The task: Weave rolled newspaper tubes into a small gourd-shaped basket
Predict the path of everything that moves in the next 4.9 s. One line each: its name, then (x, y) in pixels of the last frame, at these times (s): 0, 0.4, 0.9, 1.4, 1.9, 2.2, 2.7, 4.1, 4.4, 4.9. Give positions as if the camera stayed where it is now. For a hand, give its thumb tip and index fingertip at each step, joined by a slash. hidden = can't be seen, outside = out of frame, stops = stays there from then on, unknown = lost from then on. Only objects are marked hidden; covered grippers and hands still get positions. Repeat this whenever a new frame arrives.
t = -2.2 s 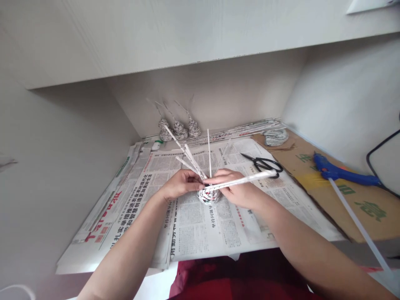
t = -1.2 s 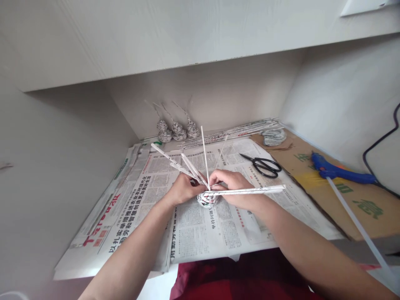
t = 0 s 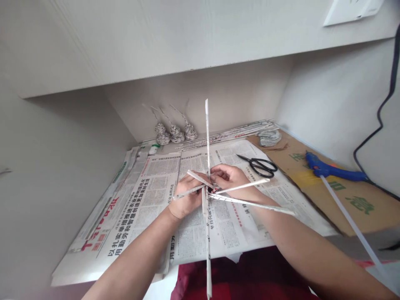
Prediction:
left hand: (208, 187)/(214, 186) (206, 182)/(208, 180) (201, 178)/(205, 176) (204, 182)/(207, 180) (204, 180)/(204, 180) (206, 181)/(205, 183) (206, 182)/(208, 182) (204, 183)/(212, 185) (206, 184)/(209, 184) (210, 185)/(209, 182)
right hand: (211, 177)/(210, 175) (213, 181)/(211, 182) (215, 176)/(221, 184) (209, 180)/(212, 180) (207, 181)/(206, 176) (209, 180)/(208, 179) stops

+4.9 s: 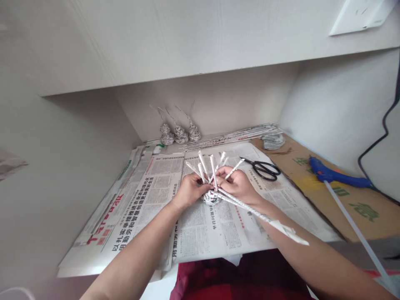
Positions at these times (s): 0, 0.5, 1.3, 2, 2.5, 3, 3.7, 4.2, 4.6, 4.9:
left hand: (213, 185)/(213, 183) (210, 181)/(208, 181) (211, 182)/(209, 184) (214, 185)/(213, 187) (211, 184)/(212, 184) (208, 178)/(210, 176) stops

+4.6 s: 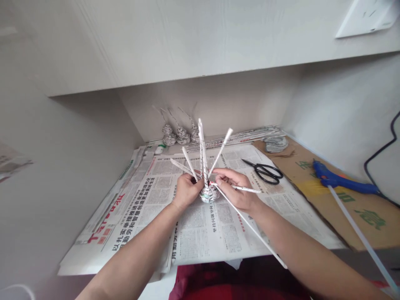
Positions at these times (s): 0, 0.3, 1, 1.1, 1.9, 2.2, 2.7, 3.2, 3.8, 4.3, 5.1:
left hand: (206, 179)/(208, 177) (207, 181)/(209, 179) (207, 181)/(209, 181) (209, 182)/(210, 180) (213, 189)/(212, 184) (213, 186)/(212, 185) (212, 182)/(209, 180) (214, 188)/(216, 188) (216, 191)/(221, 190) (211, 186)/(214, 184) (207, 183)/(208, 182)
right hand: (218, 180)/(211, 174) (216, 178)/(214, 174) (214, 181)/(212, 171) (215, 180)/(209, 173) (213, 189)/(209, 184) (221, 179)/(208, 169) (219, 182)/(213, 181) (219, 178)/(216, 177) (218, 176)/(216, 177) (217, 178)/(214, 177) (218, 187)/(212, 184)

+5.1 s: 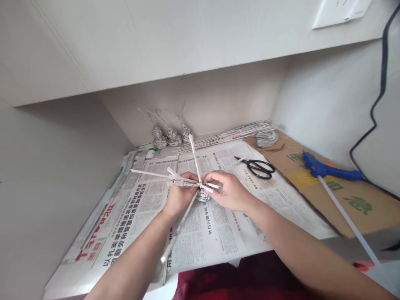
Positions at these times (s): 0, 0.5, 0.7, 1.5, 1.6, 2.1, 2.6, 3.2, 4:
left hand: (199, 184)/(199, 183) (199, 182)/(200, 181) (200, 184)/(201, 182) (197, 183)/(200, 183) (198, 182)/(199, 183) (200, 183)/(202, 178) (201, 183)/(206, 180) (202, 182)/(206, 181) (202, 185)/(206, 185)
right hand: (210, 187)/(203, 185) (211, 180)/(210, 182) (211, 183)/(211, 185) (209, 183)/(205, 183) (209, 182)/(204, 181) (205, 184)/(203, 175) (208, 183)/(207, 182) (210, 180)/(210, 173) (210, 185)/(208, 181)

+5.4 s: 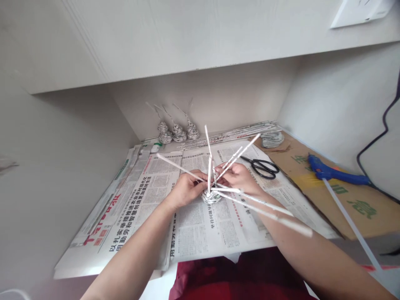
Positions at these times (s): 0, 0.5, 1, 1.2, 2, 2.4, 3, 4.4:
left hand: (211, 183)/(214, 183) (214, 188)/(218, 187) (217, 189)/(217, 190) (215, 187)/(214, 181) (217, 188)/(216, 187) (215, 190)/(215, 187) (214, 186)/(213, 186) (213, 187)/(210, 190)
right hand: (215, 170)/(215, 170) (216, 170)/(216, 172) (215, 173)/(213, 174) (214, 174)/(215, 176) (219, 172)/(211, 168) (216, 182)/(216, 180) (221, 187)/(216, 182) (220, 182)/(213, 179)

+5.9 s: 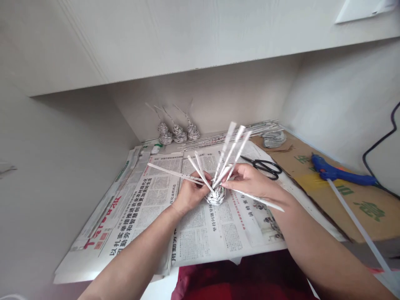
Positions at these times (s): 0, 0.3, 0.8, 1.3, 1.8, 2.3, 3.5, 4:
partly woven newspaper gourd basket with protruding tubes: (216, 194) (217, 196) (215, 198) (215, 201) (215, 200) (216, 203) (218, 207) (210, 190)
left hand: (214, 184)/(211, 181) (214, 187)/(214, 185) (213, 190)/(216, 188) (215, 196)/(215, 189) (212, 191)/(215, 189) (215, 195)/(220, 197) (222, 203)/(218, 195) (209, 182)/(207, 179)
right hand: (222, 183)/(223, 180) (222, 176)/(226, 177) (216, 183)/(219, 184) (215, 183)/(218, 185) (217, 182)/(216, 183) (214, 182)/(216, 183) (208, 185)/(208, 183) (218, 174)/(216, 171)

